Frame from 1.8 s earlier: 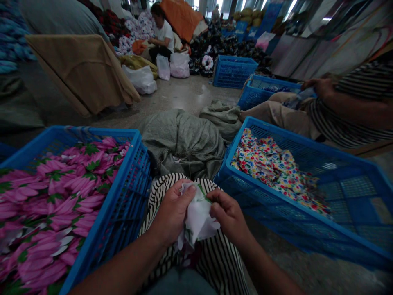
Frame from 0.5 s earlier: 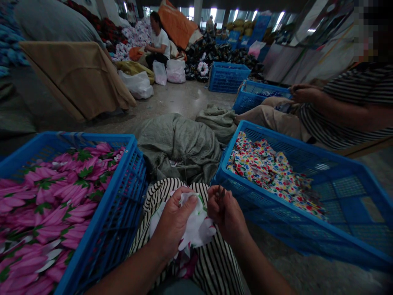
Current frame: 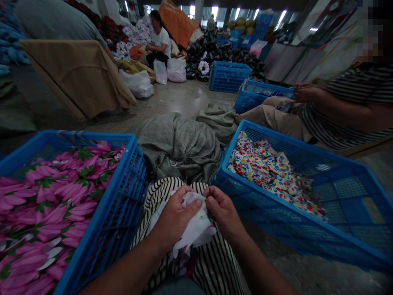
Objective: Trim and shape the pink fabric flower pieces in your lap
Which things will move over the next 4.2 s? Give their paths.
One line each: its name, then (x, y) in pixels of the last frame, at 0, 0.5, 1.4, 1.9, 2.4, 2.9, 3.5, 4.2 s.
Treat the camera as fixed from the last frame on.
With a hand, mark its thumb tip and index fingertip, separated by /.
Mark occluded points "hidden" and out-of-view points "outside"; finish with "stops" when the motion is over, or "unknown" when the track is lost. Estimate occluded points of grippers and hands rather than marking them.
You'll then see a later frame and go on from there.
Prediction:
small metal thread snips: hidden hidden (209, 196) (206, 202) (206, 197) (204, 203) hidden hidden
left hand: (202, 200)/(197, 198) (195, 192)/(194, 195) (193, 205)/(201, 203) (193, 211)/(199, 208) (192, 206)/(196, 205) (194, 210)/(199, 207) (197, 203)/(198, 210) (200, 204)/(200, 210)
right hand: (207, 195)/(209, 202) (215, 195)/(211, 199) (210, 200)/(204, 199) (207, 205)/(205, 211) (208, 201)/(206, 203) (208, 204)/(215, 216) (210, 192)/(214, 197) (216, 194)/(212, 200)

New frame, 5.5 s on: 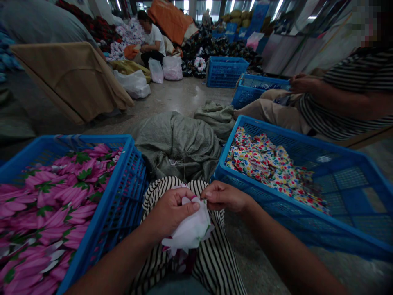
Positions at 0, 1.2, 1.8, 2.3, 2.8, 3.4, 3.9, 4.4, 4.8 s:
pink and white fabric flower piece: (192, 225) (193, 213) (195, 215) (195, 211) (195, 218) (197, 223) stops
small metal thread snips: (204, 199) (212, 193) (215, 188) (220, 192) (214, 197) (209, 207) (213, 203) (209, 213) (213, 215)
left hand: (201, 204)/(195, 206) (179, 179)/(177, 184) (193, 192)/(191, 197) (185, 185)/(188, 191) (201, 199)/(200, 194) (205, 207)/(202, 206) (205, 210)/(201, 211) (207, 215)/(201, 216) (207, 221)/(203, 220)
right hand: (208, 195)/(216, 207) (203, 199)/(206, 202) (206, 190)/(208, 198) (210, 194)/(213, 198) (204, 201)/(207, 206) (211, 208)/(208, 212) (213, 202)/(213, 206) (212, 215)/(210, 228) (212, 221)/(209, 217)

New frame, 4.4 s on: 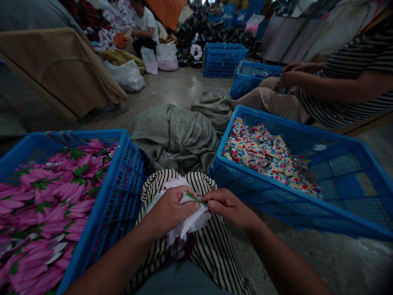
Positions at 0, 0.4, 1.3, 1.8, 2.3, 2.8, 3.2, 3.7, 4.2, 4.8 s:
pink and white fabric flower piece: (194, 213) (193, 215) (192, 214) (192, 213) (190, 213) (191, 213) (191, 213) (191, 211) (192, 213) (194, 221)
left hand: (202, 204)/(197, 205) (203, 209)/(199, 209) (201, 212)/(200, 210) (203, 207)/(198, 206) (204, 210)/(199, 209) (205, 217)/(204, 212) (205, 216)/(203, 214) (203, 211)/(201, 211) (205, 215)/(201, 214) (207, 228)/(204, 224)
right hand: (208, 204)/(207, 216) (207, 210)/(205, 206) (208, 204)/(206, 203) (205, 206)/(199, 212) (209, 195)/(204, 203) (202, 201)/(197, 203) (214, 187)/(206, 192) (201, 201)/(203, 212) (203, 202)/(203, 212) (203, 207)/(203, 214)

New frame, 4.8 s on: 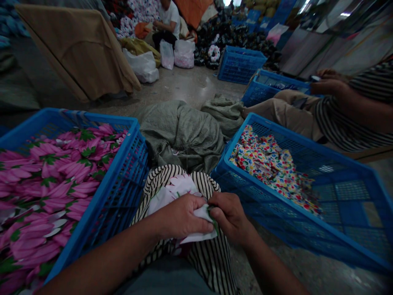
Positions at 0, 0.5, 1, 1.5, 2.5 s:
pink and white fabric flower piece: (200, 221) (198, 217) (197, 211) (199, 206) (202, 207)
small metal thread snips: hidden hidden (214, 197) (221, 194) (236, 189)
left hand: (213, 231)/(211, 226) (211, 225)/(210, 219) (211, 207)/(205, 200) (195, 188)/(193, 188) (200, 192)/(198, 195)
right hand: (211, 209)/(209, 216) (226, 198)/(213, 203) (212, 202)/(209, 205) (221, 197)/(220, 203) (226, 188)/(219, 194)

